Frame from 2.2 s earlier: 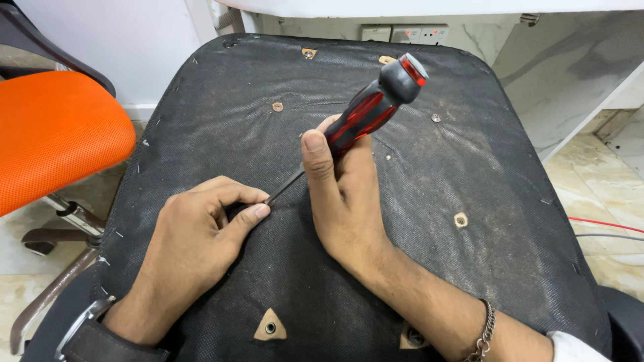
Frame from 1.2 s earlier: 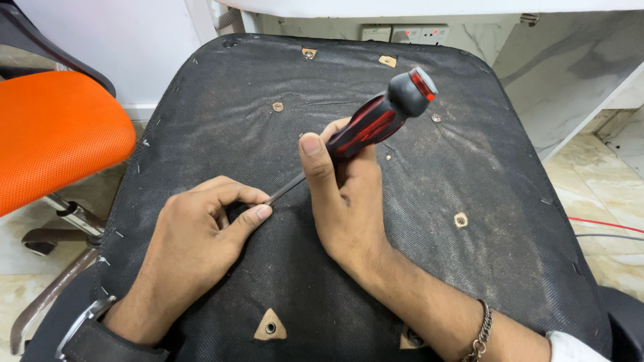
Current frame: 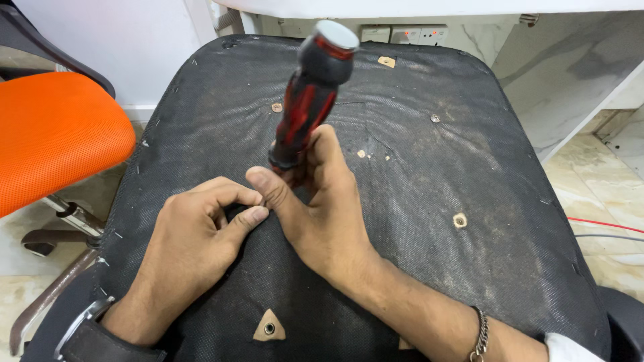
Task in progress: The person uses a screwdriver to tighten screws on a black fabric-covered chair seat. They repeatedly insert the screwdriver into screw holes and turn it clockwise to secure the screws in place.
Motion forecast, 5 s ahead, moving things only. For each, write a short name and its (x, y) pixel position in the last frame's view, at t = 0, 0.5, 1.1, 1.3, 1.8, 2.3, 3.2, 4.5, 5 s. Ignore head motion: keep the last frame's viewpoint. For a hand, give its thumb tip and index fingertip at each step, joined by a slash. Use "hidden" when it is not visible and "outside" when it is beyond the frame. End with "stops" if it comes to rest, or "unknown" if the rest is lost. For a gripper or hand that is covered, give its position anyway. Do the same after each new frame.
red and black screwdriver: (299, 123) (245, 112) (188, 193) (159, 232) (153, 238) (155, 193) (255, 138) (181, 182) (200, 162)
left hand: (263, 212)/(260, 199) (259, 211)/(256, 200) (263, 224)/(262, 202) (257, 223)/(255, 197) (253, 230)/(253, 216) (253, 222)/(247, 218) (259, 216)/(254, 199) (255, 223)/(250, 214) (262, 221)/(248, 216)
right hand: (254, 172)/(282, 150) (240, 185)/(260, 185) (238, 213)/(256, 204) (238, 225)/(247, 212) (234, 225)/(238, 213) (232, 213)/(230, 212) (242, 196)/(249, 184) (241, 213)/(241, 210) (239, 207)/(255, 209)

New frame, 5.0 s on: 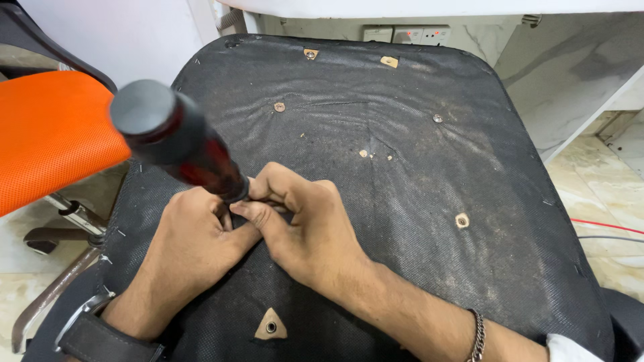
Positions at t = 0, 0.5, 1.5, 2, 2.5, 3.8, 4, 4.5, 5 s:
red and black screwdriver: (201, 161) (234, 144) (187, 179) (203, 157) (217, 151) (263, 147) (246, 159) (261, 168) (209, 183)
left hand: (263, 220)/(249, 215) (266, 219)/(257, 192) (265, 224)/(259, 212) (263, 225)/(248, 215) (265, 218)/(241, 217) (273, 217)/(252, 203) (268, 223)/(254, 206) (265, 232)/(245, 218) (267, 237)/(245, 223)
right hand: (240, 206)/(256, 208) (240, 198)/(256, 193) (237, 210)/(247, 201) (240, 206)/(246, 199) (236, 202)/(254, 201) (245, 202)/(271, 203) (244, 209)/(259, 204) (240, 208)/(262, 207) (236, 213)/(252, 207)

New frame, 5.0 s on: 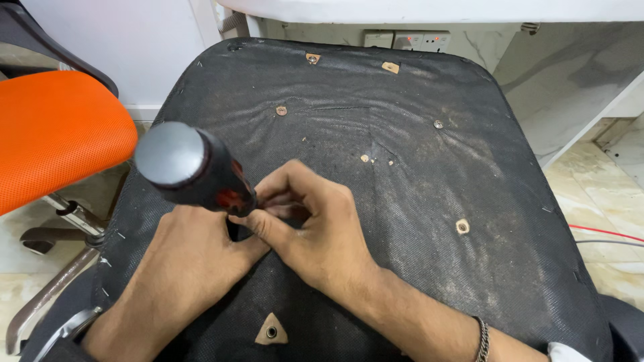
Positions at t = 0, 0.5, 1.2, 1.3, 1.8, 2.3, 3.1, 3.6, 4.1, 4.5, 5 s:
red and black screwdriver: (214, 184) (264, 138) (224, 188) (213, 181) (250, 171) (238, 158) (272, 131) (255, 141) (238, 149) (259, 129) (223, 152)
left hand: (270, 239)/(247, 225) (274, 232)/(245, 222) (272, 237)/(256, 225) (266, 239)/(249, 235) (274, 233)/(256, 207) (272, 237)/(237, 227) (278, 233)/(250, 219) (275, 230)/(248, 217) (274, 233)/(249, 218) (277, 235)/(252, 221) (270, 233)/(255, 215)
right hand: (241, 214)/(256, 209) (256, 201)/(268, 198) (250, 217)/(252, 212) (244, 214)/(245, 205) (250, 214)/(254, 206) (247, 207)/(259, 197) (254, 192)/(261, 192) (249, 202)/(260, 198) (254, 204)/(254, 205) (250, 198)/(265, 187) (248, 204)/(244, 199)

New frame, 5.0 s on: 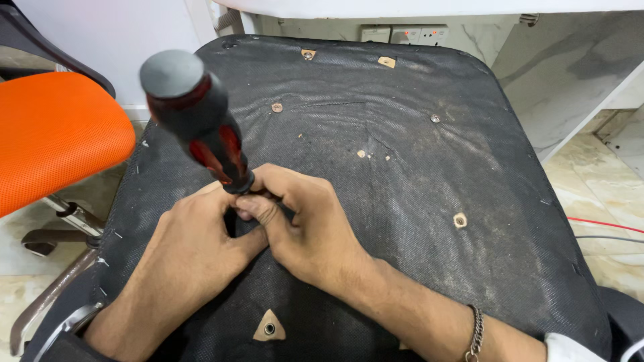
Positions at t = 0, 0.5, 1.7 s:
red and black screwdriver: (214, 149) (226, 125) (207, 148)
right hand: (241, 201)/(237, 196) (242, 195)/(244, 189) (246, 197)/(251, 193)

